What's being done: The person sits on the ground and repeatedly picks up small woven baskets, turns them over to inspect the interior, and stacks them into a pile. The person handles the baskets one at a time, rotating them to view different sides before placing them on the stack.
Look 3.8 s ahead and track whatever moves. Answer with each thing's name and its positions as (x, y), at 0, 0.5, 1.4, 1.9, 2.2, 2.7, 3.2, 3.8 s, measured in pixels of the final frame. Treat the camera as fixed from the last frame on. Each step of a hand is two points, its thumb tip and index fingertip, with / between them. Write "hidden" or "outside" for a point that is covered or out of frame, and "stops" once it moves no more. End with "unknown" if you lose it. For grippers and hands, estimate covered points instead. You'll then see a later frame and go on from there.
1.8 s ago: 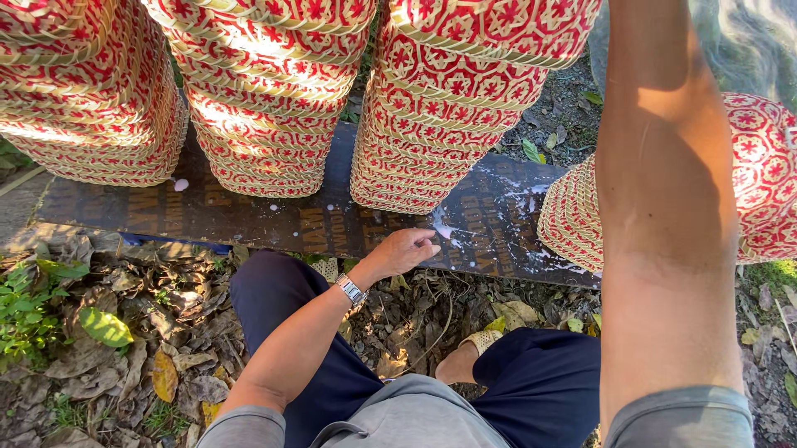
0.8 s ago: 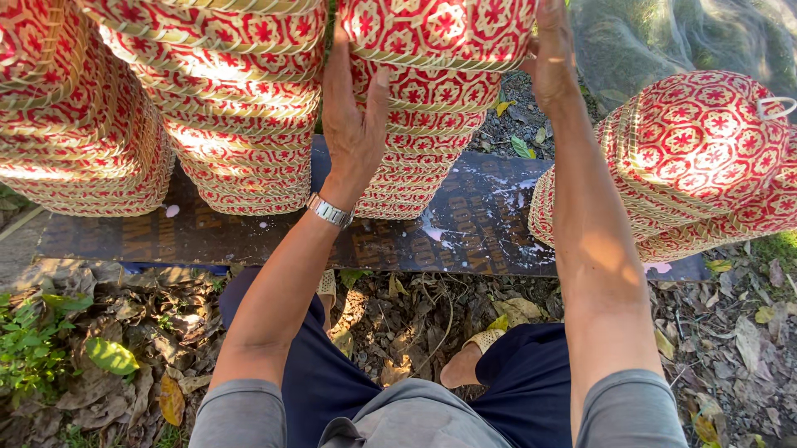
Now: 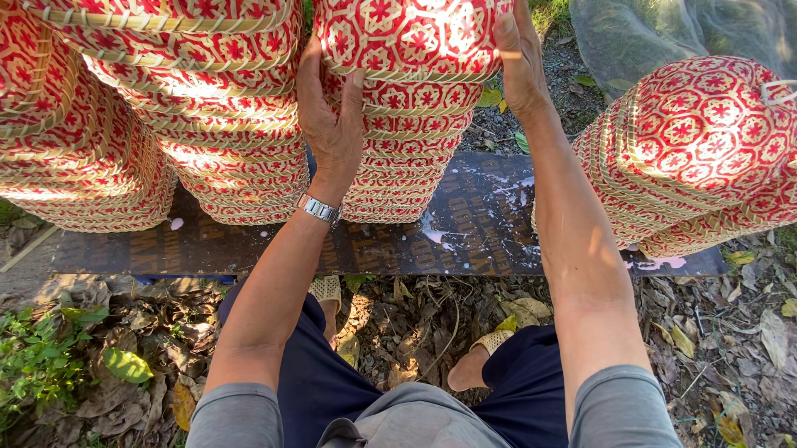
red and cream woven basket: (411, 37) (407, 34) (406, 35) (412, 57) stops
red and cream woven basket with white loop: (707, 127) (707, 127) (707, 127) (707, 127) (707, 127) (693, 129) (743, 112) (699, 159)
left hand: (361, 80)/(319, 44) (359, 71)/(322, 47) (355, 71)/(322, 50) (387, 168)/(350, 133) (425, 253)/(420, 220) (426, 270)/(425, 251) (433, 267)/(432, 251) (558, 133)/(571, 150)
right hand: (504, 32)/outside (499, 24)/outside (489, 27)/outside (635, 81)/(652, 72) (776, 103)/outside (791, 79)/outside outside outside

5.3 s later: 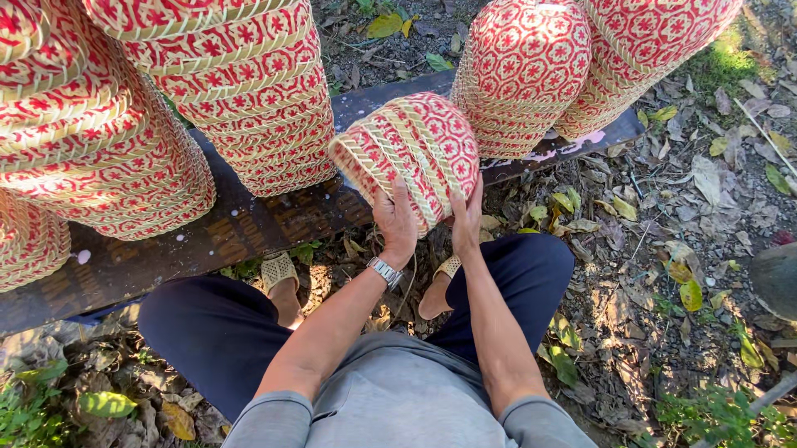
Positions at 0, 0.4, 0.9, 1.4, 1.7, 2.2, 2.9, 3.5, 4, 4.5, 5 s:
red and cream woven basket with white loop: (364, 174) (372, 164) (383, 182) (374, 192) (376, 209) (367, 194) (344, 188) (353, 185) (362, 192) (353, 185) (360, 173)
red and cream woven basket with white loop: (421, 152) (416, 129) (417, 119) (405, 119) (404, 104) (389, 88) stops
left hand: (398, 180)/(404, 188) (406, 149)/(409, 167) (396, 173)/(402, 185) (385, 192)/(391, 206) (385, 213)/(394, 216) (356, 204)/(369, 200) (295, 197)/(306, 195) (277, 207)/(295, 185) (279, 208)/(301, 190) (277, 199)/(297, 179) (277, 211)/(284, 202)
right hand: (456, 189)/(475, 168) (453, 146)/(474, 128) (474, 130)/(470, 129) (442, 153)/(473, 127) (455, 116)/(470, 88) (432, 165)/(434, 163) (388, 192)/(394, 179) (452, 172)/(420, 174) (441, 179)/(418, 173) (434, 182)/(420, 181) (410, 196)/(415, 180)

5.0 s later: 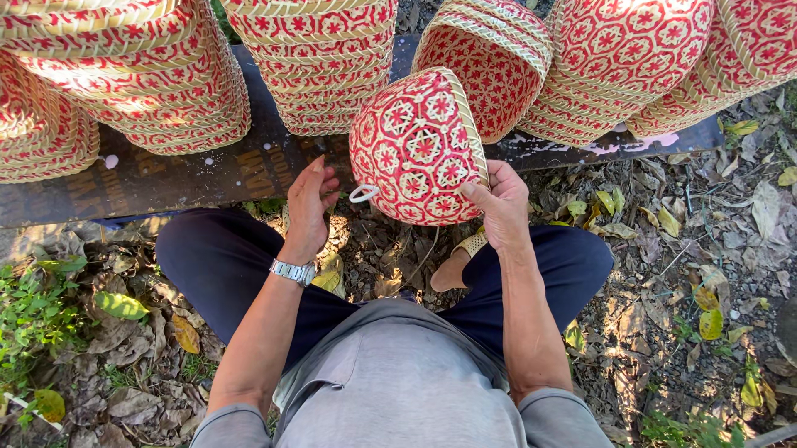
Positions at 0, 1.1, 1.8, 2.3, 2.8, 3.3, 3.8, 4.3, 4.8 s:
red and cream woven basket with white loop: (417, 147) (402, 140) (426, 159) (432, 164) (427, 153) (419, 138) (393, 148) (423, 153) (410, 157)
left hand: (317, 168)/(325, 158) (370, 210)/(357, 176) (390, 219)/(377, 179) (387, 222)/(378, 182) (386, 222)/(373, 183) (367, 202)/(360, 172) (348, 198)/(346, 175) (361, 202)/(356, 173) (357, 200)/(353, 166)
right hand: (466, 183)/(474, 166) (438, 192)/(431, 169) (437, 157)/(427, 145) (439, 165)/(429, 145) (418, 181)/(406, 162) (483, 161)/(497, 132) (503, 141)/(496, 120) (483, 172)/(487, 144) (487, 159)/(503, 134)

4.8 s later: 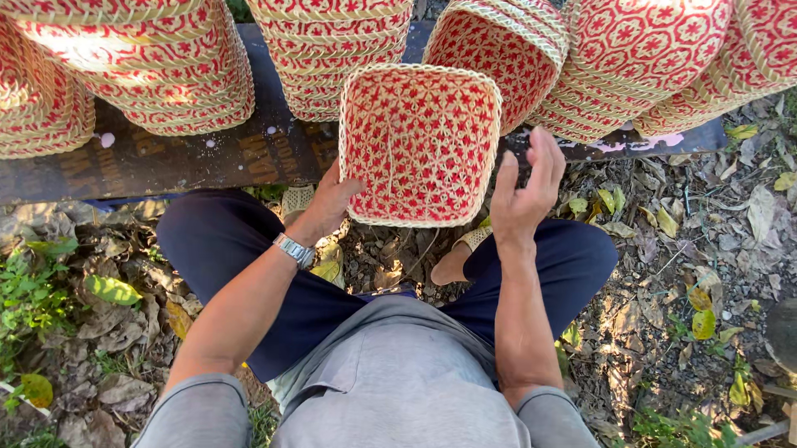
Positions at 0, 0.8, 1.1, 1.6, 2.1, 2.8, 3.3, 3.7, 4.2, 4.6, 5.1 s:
red and cream woven basket with white loop: (420, 146) (429, 152) (434, 159) (428, 149) (433, 160) (428, 153) (430, 157) (433, 184) (426, 153) (433, 190) outside
left hand: (364, 187)/(361, 151) (374, 199)/(358, 154) (377, 203)/(360, 153) (375, 198)/(369, 162) (377, 196)/(374, 166) (370, 193)/(378, 172) (368, 193)/(387, 187) (370, 196)/(394, 194) (353, 160)/(383, 155) (351, 177)/(381, 180) (364, 183)/(360, 165)
right hand: (503, 152)/(522, 127) (422, 155)/(419, 121) (423, 146)/(424, 113) (535, 142)/(539, 129) (498, 160)/(519, 140) (522, 166)/(518, 156) (486, 168)/(469, 156) (478, 175)/(465, 169) (475, 167)/(484, 164) (484, 175)/(497, 164) outside

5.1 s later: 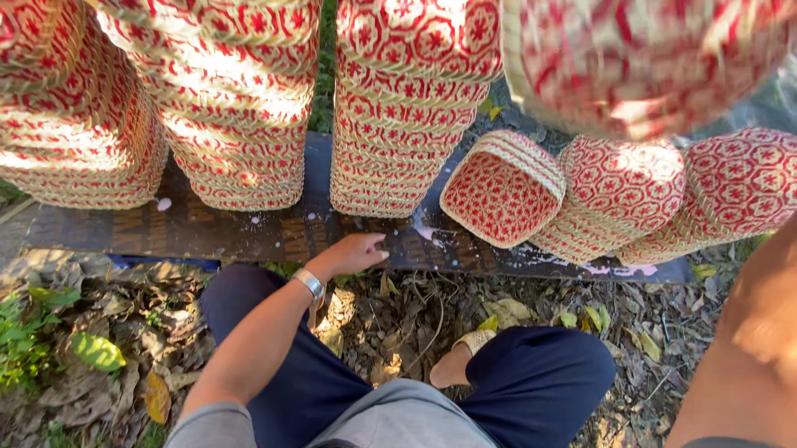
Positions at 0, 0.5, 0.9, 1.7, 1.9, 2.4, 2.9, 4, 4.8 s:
red and cream woven basket with white loop: (641, 60) outside outside (436, 22) (436, 22) hidden hidden hidden hidden
red and cream woven basket with white loop: (503, 188) (503, 188) (503, 188) (503, 188) (503, 188) (523, 188) (541, 194) (534, 197) (516, 219)
red and cream woven basket with white loop: hidden hidden hidden hidden hidden hidden (500, 215) (481, 224) (457, 242)
left hand: (387, 257)/(382, 241) (377, 261)/(377, 234) (376, 262)/(376, 233) (374, 262)/(374, 233) (373, 265)/(374, 236) (423, 269)/(417, 245) (481, 208)/(484, 204) (459, 235)/(460, 230) (434, 246)/(437, 237)
right hand: (633, 131)/(652, 128) (619, 15)/(637, 8) outside unknown

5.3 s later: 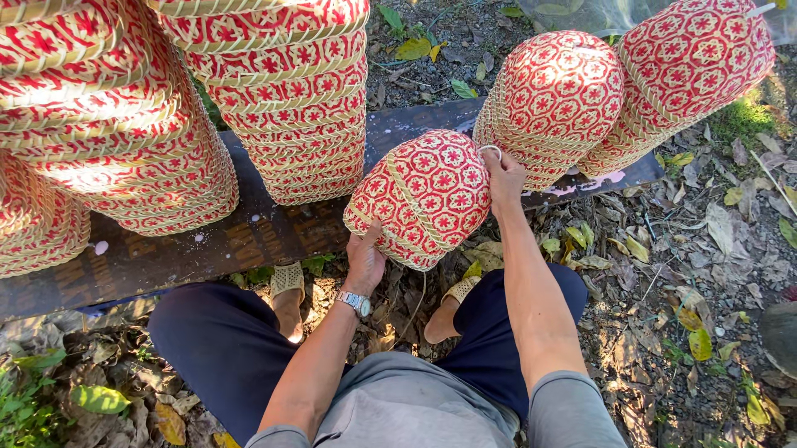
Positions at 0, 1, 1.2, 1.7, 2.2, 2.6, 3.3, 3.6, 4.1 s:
red and cream woven basket with white loop: (436, 187) (581, 43) (565, 69) (571, 82) stops
red and cream woven basket with white loop: (392, 221) (402, 205) (404, 203) (415, 171) (413, 170) (422, 162) (427, 160) (429, 165) (449, 144)
red and cream woven basket with white loop: hidden hidden hidden (403, 202) (404, 200) (403, 194) (393, 183) (392, 187) (406, 208)
left hand: (374, 223)/(374, 210) (365, 222)/(366, 209) (360, 221)/(366, 206) (385, 183)/(393, 176) (389, 180)/(393, 177) (385, 184)/(392, 177) (417, 203)/(428, 205) (418, 204)/(430, 206) (389, 215)/(396, 204)
right hand: (488, 151)/(482, 152) outside/(657, 3) (614, 0)/outside (408, 186)/(424, 144) (408, 179)/(423, 141) (423, 176)/(441, 141) (430, 188)/(443, 155) (430, 189)/(440, 159) (482, 166)/(501, 146)

